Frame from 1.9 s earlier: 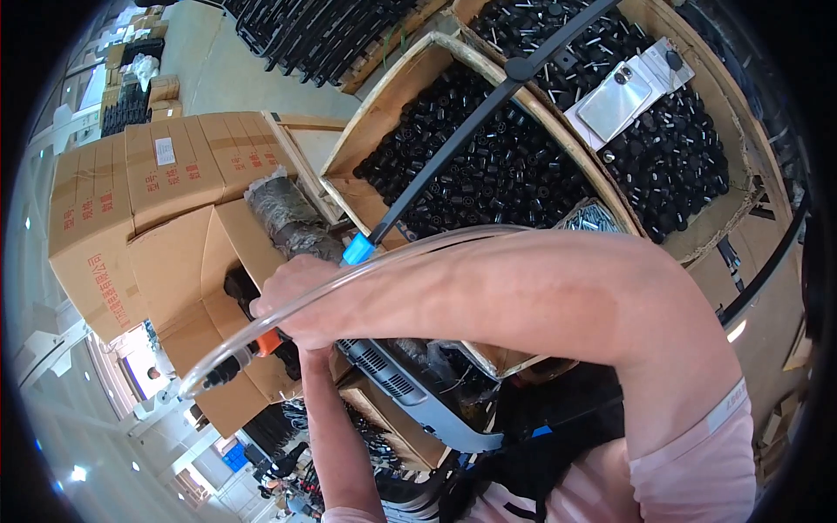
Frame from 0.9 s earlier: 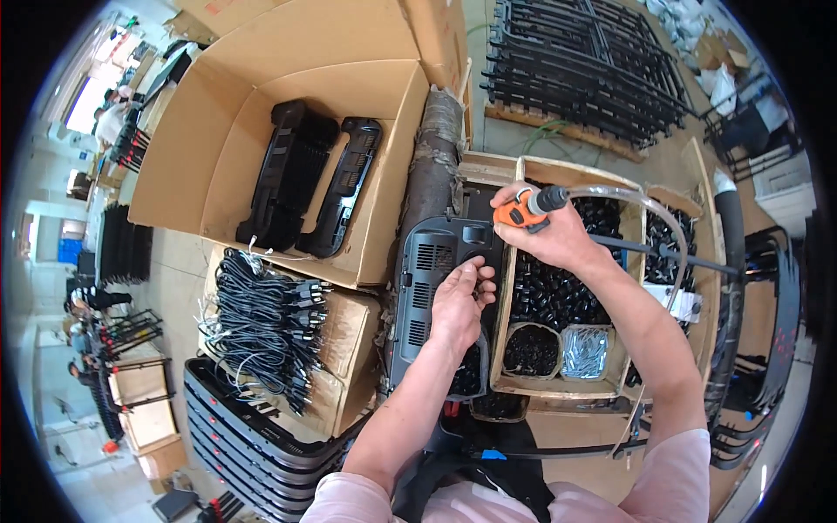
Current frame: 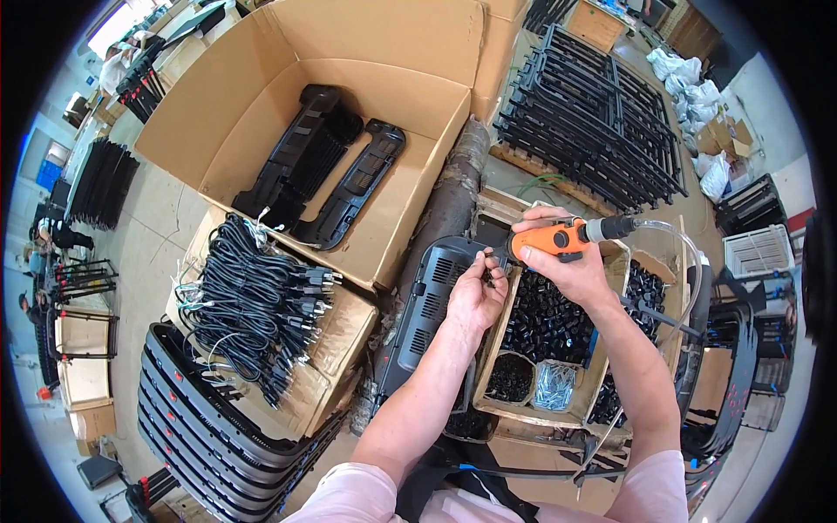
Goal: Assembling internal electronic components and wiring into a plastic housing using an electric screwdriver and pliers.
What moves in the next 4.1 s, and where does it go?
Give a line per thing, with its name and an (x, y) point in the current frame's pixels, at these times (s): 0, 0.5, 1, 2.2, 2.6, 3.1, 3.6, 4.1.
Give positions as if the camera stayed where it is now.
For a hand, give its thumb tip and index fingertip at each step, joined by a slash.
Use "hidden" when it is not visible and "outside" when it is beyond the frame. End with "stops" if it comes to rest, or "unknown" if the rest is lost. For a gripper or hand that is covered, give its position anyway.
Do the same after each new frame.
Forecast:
orange pneumatic screwdriver: (552, 238) (523, 222) (512, 219) (494, 246) (468, 241) (474, 238) (609, 472) outside
black frame with vented plastic housing: (429, 307) (429, 307) (429, 307) (429, 307) (429, 307) (429, 307) (429, 307) (417, 324)
left hand: (477, 251)/(488, 252) (484, 269)/(501, 273) (477, 300)/(486, 298) (445, 277)/(464, 273) (459, 337)/(476, 337) (445, 373)/(462, 373) (479, 410)/(491, 416) (491, 449)/(481, 441)
right hand: (526, 252)/(529, 220) (494, 236)/(500, 203) (483, 239)/(485, 218) (450, 266)/(453, 228) (430, 267)/(431, 246) (433, 267)/(439, 231) (589, 481)/(621, 448) (565, 518)/(574, 508)

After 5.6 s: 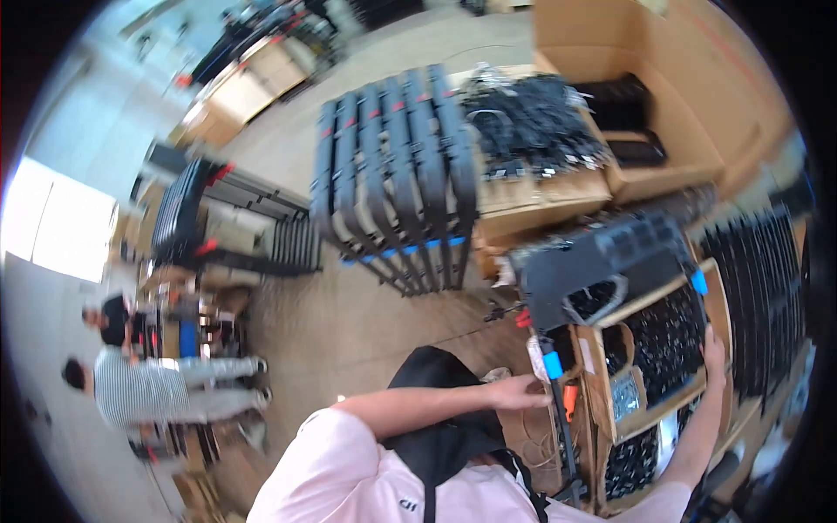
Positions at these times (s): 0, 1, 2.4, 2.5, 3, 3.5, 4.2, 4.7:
black frame with vented plastic housing: (602, 261) (314, 30) (302, 178) (315, 178) (292, 274) stops
left hand: (549, 399)/(541, 391) (241, 206)/(259, 203) (349, 156)/(351, 144) (356, 157)/(347, 142) (349, 332)/(343, 333) (394, 327)/(391, 321) (486, 426)/(489, 420) outside

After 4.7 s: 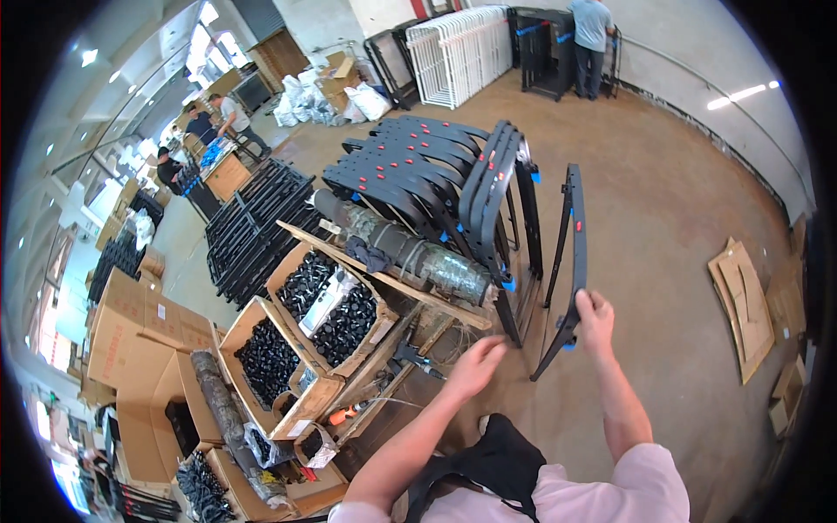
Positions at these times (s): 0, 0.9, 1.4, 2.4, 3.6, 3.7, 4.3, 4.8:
black metal frame with blue clips: (577, 261) (527, 290) (237, 235) (263, 315) (274, 300) (282, 296) (279, 297) (273, 298)
black pneumatic drill: (405, 354) (405, 354) (405, 354) (405, 354) (408, 358) (408, 353) (442, 361) (415, 258)
left hand: (500, 351)/(499, 343) (492, 411)/(487, 408) (269, 437)/(286, 439) (250, 476)/(239, 476) (359, 417)/(355, 420) (358, 421)/(355, 425) (358, 412)/(357, 416) (392, 242)/(405, 235)
right hand: (580, 294)/(578, 313) (547, 398)/(538, 401) (542, 266)/(534, 272) (380, 367)/(383, 377) (412, 369)/(425, 351) (414, 365)/(425, 350) (450, 376)/(465, 373) (426, 275)/(448, 280)

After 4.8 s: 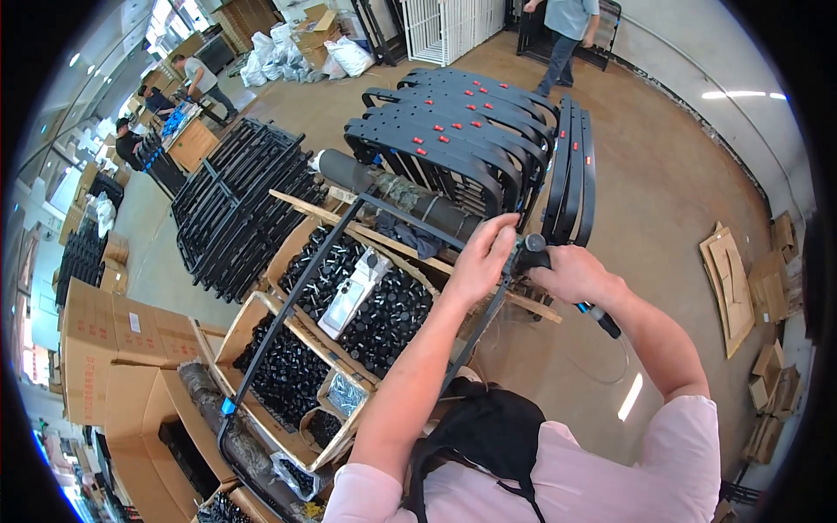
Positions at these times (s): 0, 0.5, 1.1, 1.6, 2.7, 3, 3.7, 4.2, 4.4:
black pneumatic drill: (532, 256) (533, 255) (534, 263) (532, 264) (350, 157) (343, 164) (354, 167) (353, 161) (320, 184)
left hand: (509, 236)/(511, 224) (535, 237)/(537, 240) (534, 248)/(539, 251) (539, 244)/(543, 251) (342, 143)/(351, 147) (336, 151)/(346, 155) (346, 154)/(355, 156) (342, 146)/(349, 149) (310, 170)/(317, 172)
right hand: (538, 275)/(553, 279) (531, 276)/(548, 276) (529, 284)/(542, 264) (533, 292)/(539, 293) (352, 175)/(370, 177) (347, 178)/(364, 181) (362, 187)/(366, 188) (360, 181)/(361, 180) (327, 202)/(339, 196)

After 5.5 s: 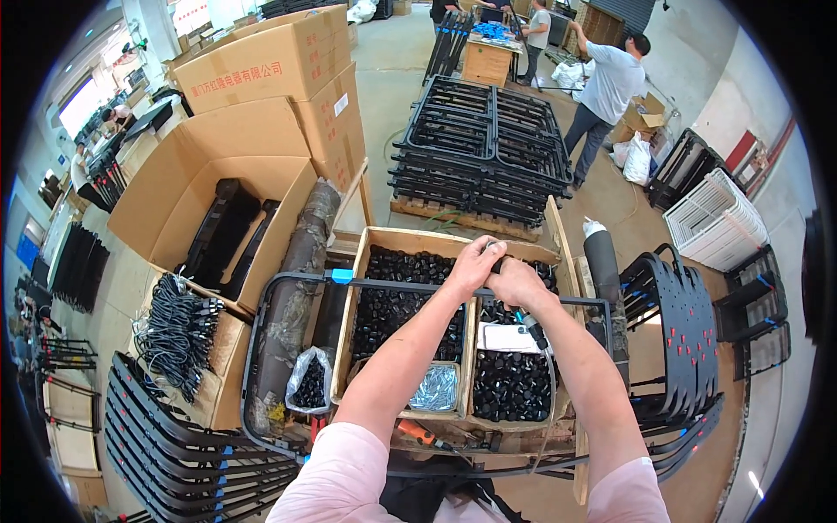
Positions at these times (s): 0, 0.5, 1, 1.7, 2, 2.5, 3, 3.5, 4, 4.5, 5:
black pneumatic drill: (497, 263) (489, 266) (493, 266) (520, 318) (536, 415) (491, 493) (484, 487) (478, 486) (479, 481) (481, 482) (437, 463)
left hand: (500, 247)/(503, 249) (494, 251)/(497, 253) (498, 250)/(500, 254) (531, 305)/(532, 307) (551, 402)/(551, 401) (504, 487)/(505, 481) (495, 481)/(496, 476) (488, 480)/(490, 476) (491, 475)/(493, 471) (495, 478)/(496, 474) (438, 440)/(433, 437)
right hand: (485, 278)/(500, 292) (478, 287)/(494, 298) (489, 292)/(489, 294) (509, 345)/(518, 350) (522, 440)/(534, 449) (479, 510)/(492, 502) (473, 506)/(487, 494) (467, 504)/(485, 487) (468, 502)/(478, 495) (474, 504)/(482, 498) (438, 487)/(452, 451)

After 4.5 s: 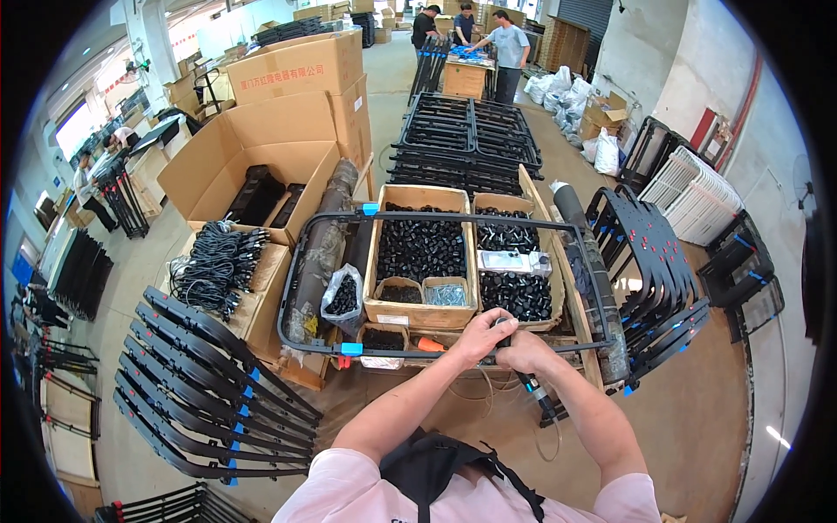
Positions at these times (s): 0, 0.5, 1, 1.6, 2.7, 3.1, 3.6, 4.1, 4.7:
black pneumatic drill: (504, 336) (464, 310) (371, 274) (367, 269) (368, 263) (365, 265) (365, 267) (378, 264) (378, 267)
left hand: (514, 323)/(514, 325) (462, 281)/(457, 290) (371, 257)/(367, 274) (366, 254)/(364, 269) (369, 248)/(358, 261) (368, 250)/(357, 264) (367, 254)/(358, 268) (378, 253)/(370, 268) (377, 256)/(369, 269)
right hand: (503, 361)/(508, 361) (468, 330)/(474, 303) (380, 291)/(378, 263) (373, 285)/(375, 261) (369, 281)/(375, 256) (368, 283)/(371, 264) (368, 286)/(372, 266) (382, 284)/(388, 261) (383, 286)/(389, 265)

